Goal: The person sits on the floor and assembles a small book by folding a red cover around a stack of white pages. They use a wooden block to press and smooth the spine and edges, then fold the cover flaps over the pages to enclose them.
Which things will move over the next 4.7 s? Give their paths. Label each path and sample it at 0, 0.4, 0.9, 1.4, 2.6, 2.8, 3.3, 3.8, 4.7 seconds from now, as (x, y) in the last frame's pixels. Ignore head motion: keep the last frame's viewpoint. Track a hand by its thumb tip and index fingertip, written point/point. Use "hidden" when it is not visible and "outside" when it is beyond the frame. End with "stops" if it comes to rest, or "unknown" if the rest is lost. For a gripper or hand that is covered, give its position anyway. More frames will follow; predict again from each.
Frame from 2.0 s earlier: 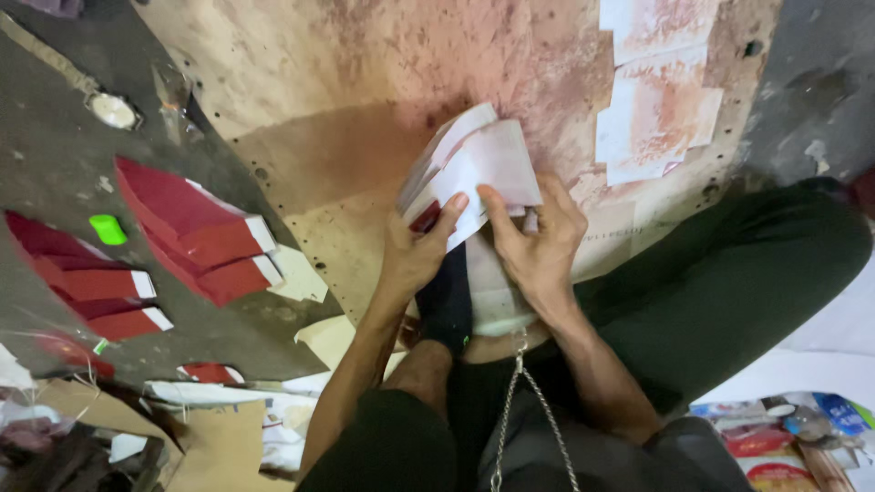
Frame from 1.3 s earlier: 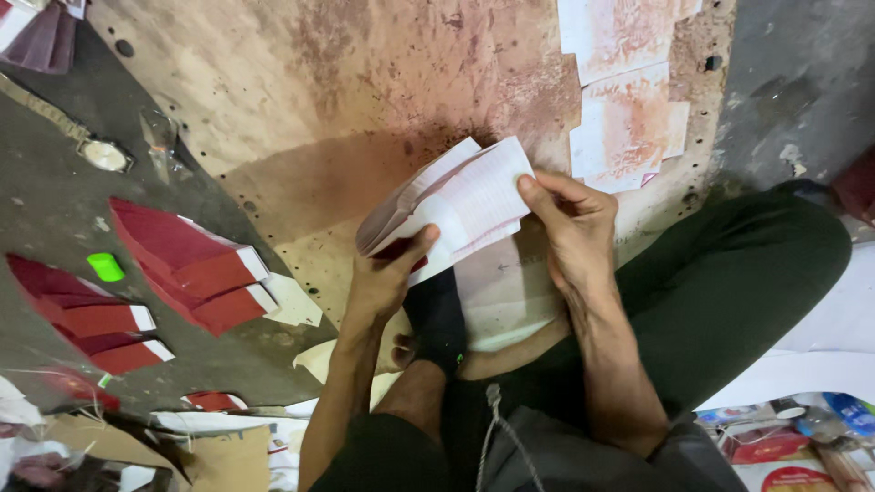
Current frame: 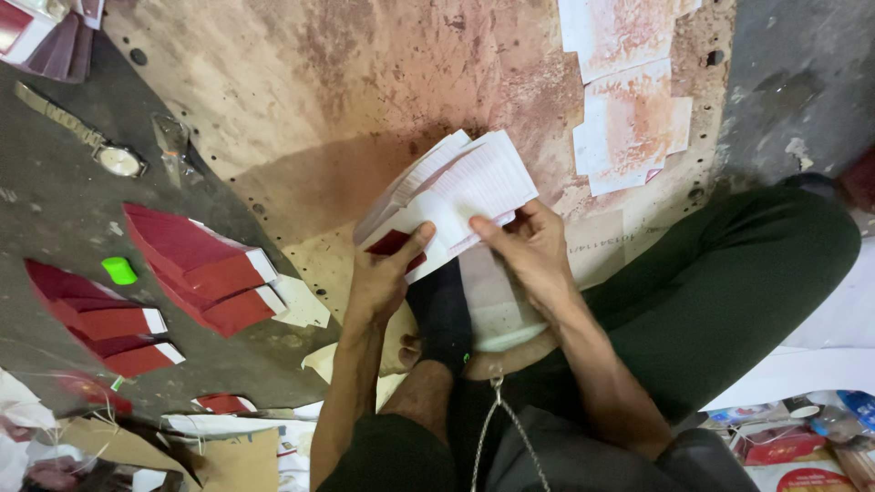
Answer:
stack of red and white paper sheets: (448, 202) (449, 217) (432, 178) (439, 160) (442, 190) (434, 192) (447, 207) (438, 216) (481, 207)
left hand: (428, 230)/(419, 217) (435, 213)/(414, 190) (433, 203)/(415, 150) (439, 209)/(418, 163) (437, 219)/(416, 188) (429, 212)/(399, 186) (450, 234)/(449, 209) (458, 230)/(444, 206) (463, 230)/(453, 213)
right hand: (484, 228)/(490, 203) (460, 227)/(476, 195) (451, 208)/(498, 130) (428, 196)/(474, 135) (453, 203)/(454, 172) (445, 208)/(445, 185) (487, 222)/(495, 217) (485, 220)/(493, 202) (489, 217)/(502, 204)

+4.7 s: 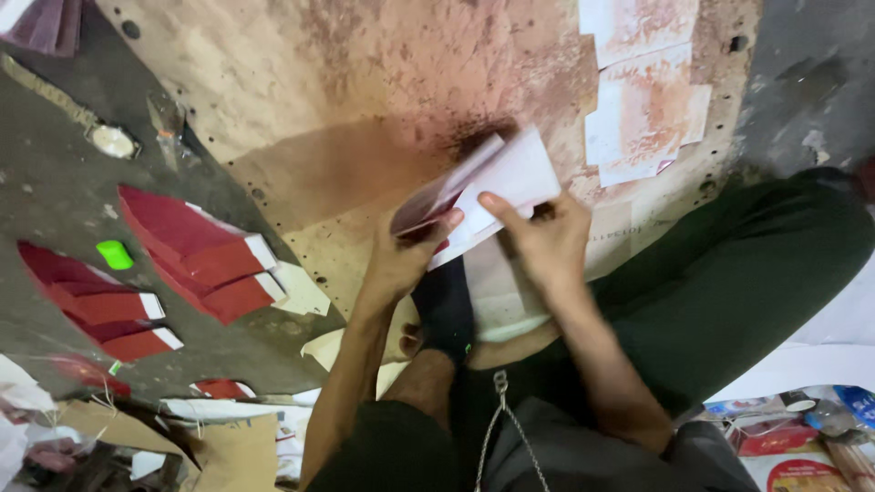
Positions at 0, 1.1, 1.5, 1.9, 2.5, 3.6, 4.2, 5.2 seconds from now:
stack of red and white paper sheets: (479, 191) (527, 151) (525, 155) (522, 157) (511, 142) (513, 132) (516, 127) (507, 152)
left hand: (460, 215)/(450, 198) (491, 191)/(493, 146) (480, 203)/(495, 150) (495, 195)/(496, 151) (472, 223)/(498, 186) (483, 218)/(511, 160) (489, 216)/(523, 157) (480, 209)/(490, 166)
right hand: (486, 201)/(499, 187) (529, 169)/(546, 154) (526, 173)/(544, 161) (525, 172)/(542, 163) (515, 167)/(582, 127) (523, 159)/(580, 118) (538, 175)/(600, 124) outside

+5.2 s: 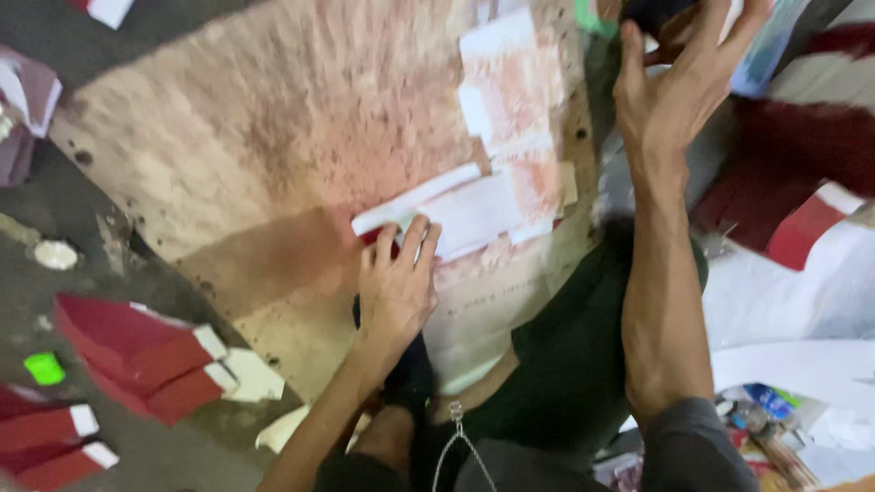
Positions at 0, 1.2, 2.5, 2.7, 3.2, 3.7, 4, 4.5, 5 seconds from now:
stack of red and white paper sheets: (444, 215) (439, 202) (437, 197) (438, 211) (431, 211) (449, 208) (444, 199) (429, 207) (440, 211)
round wooden block with dark base: (659, 19) (625, 69) (509, 168) (525, 174) (525, 200) (526, 228) (467, 244) (465, 218) (532, 186)
left hand: (430, 265)/(432, 227) (447, 247)/(409, 192) (435, 249)/(453, 210) (430, 244)/(451, 207) (427, 265)/(450, 228) (445, 255)/(409, 192) (430, 251)/(405, 189) (440, 254)/(416, 198) (439, 262)/(466, 226)
right hand: (629, 52)/outside (624, 114)/(649, 69) (497, 191)/(511, 159) (509, 182)/(514, 155) (671, 51)/(680, 40) (480, 218)/(500, 183) (450, 234)/(471, 202) (465, 225)/(481, 190) (521, 220)/(528, 188)

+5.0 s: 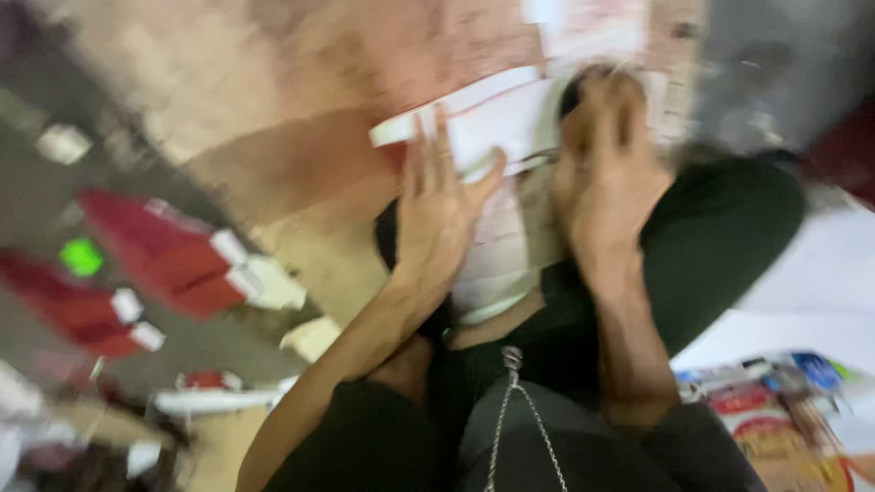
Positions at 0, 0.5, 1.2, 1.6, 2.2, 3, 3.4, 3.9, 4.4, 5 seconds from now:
stack of red and white paper sheets: (472, 126) (453, 135) (471, 147) (476, 115) (482, 136) (520, 143) (508, 121) (480, 166) (414, 202) (387, 199)
round wooden block with dark base: (596, 104) (536, 90) (538, 112) (523, 160) outside stops
left hand: (464, 189)/(501, 148) (451, 185)/(488, 139) (464, 195)/(468, 125) (469, 200)/(453, 143) (443, 155)/(443, 116) (475, 156)/(474, 68) (480, 136)/(473, 11) (438, 177)/(404, 127) (395, 246)/(382, 213) (355, 242)/(343, 201)
right hand: (572, 148)/(591, 105) (525, 121)/(554, 78) (515, 106)/(574, 59) (507, 176)/(558, 129) (510, 173)/(549, 96) (493, 210)/(519, 135) (512, 190)/(540, 168) (504, 195)/(525, 173) (432, 224)/(444, 208) (467, 215)/(475, 186)

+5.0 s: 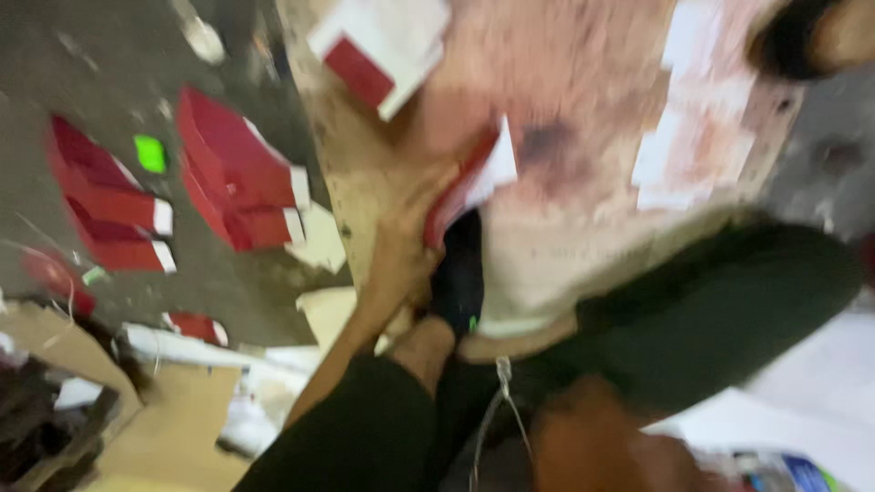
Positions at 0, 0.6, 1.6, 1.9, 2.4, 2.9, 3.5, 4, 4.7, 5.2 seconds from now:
stack of red and white paper sheets: (472, 184) (492, 184) (451, 168) (436, 143) (437, 164) (456, 155) (487, 202) (492, 210) (493, 192) (480, 176)
left hand: (424, 218)/(430, 174) (446, 196)/(441, 170) (458, 207)/(445, 195) (430, 185)/(418, 159) (428, 199)/(424, 178) (458, 219)/(450, 199) (463, 202)/(454, 182) (457, 205)/(452, 182) (464, 188)/(460, 161) (448, 191)/(437, 168)
right hand: (538, 223)/(552, 198) (533, 203)/(529, 187) (524, 207)/(528, 184) (517, 220)/(549, 187) (505, 225)/(518, 200) (523, 205)/(524, 187) (544, 207)/(541, 181) (537, 204)/(531, 195) (540, 207)/(534, 189) (530, 201)/(533, 179)

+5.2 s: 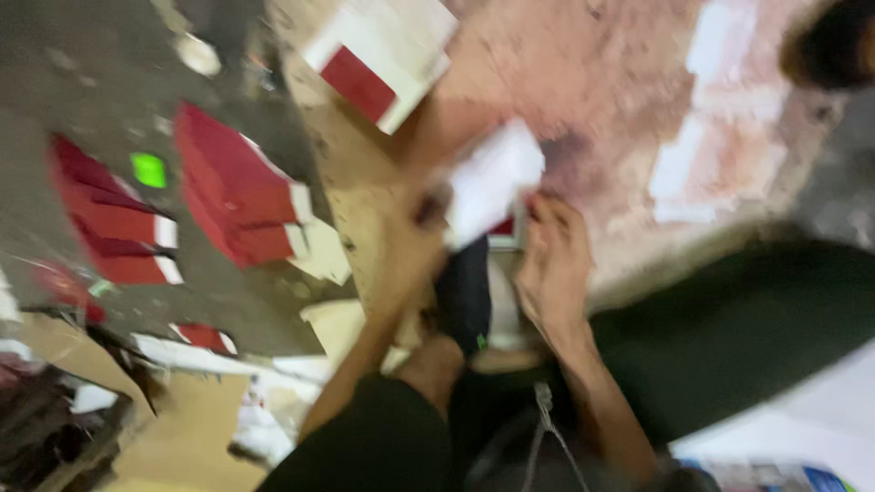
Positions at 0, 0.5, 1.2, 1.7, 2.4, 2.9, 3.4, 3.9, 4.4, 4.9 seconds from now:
stack of red and white paper sheets: (485, 184) (466, 152) (465, 161) (488, 193) (477, 196) (491, 198) (441, 178) (491, 209) (489, 181) (486, 190)
left hand: (454, 199)/(443, 176) (454, 188)/(440, 169) (459, 198)/(452, 176) (464, 234)/(457, 212) (457, 220)/(456, 205) (460, 221)/(449, 193) (410, 192)/(395, 178) (445, 202)/(433, 188) (462, 196)/(452, 172) (463, 194)/(450, 170)
right hand: (536, 211)/(538, 189) (534, 206)/(535, 194) (531, 214)/(527, 187) (537, 222)/(537, 199) (527, 246)/(528, 221) (527, 225)/(527, 207) (515, 217)/(528, 186) (535, 219)/(522, 195) (531, 223)/(526, 203) (527, 214)/(530, 192)

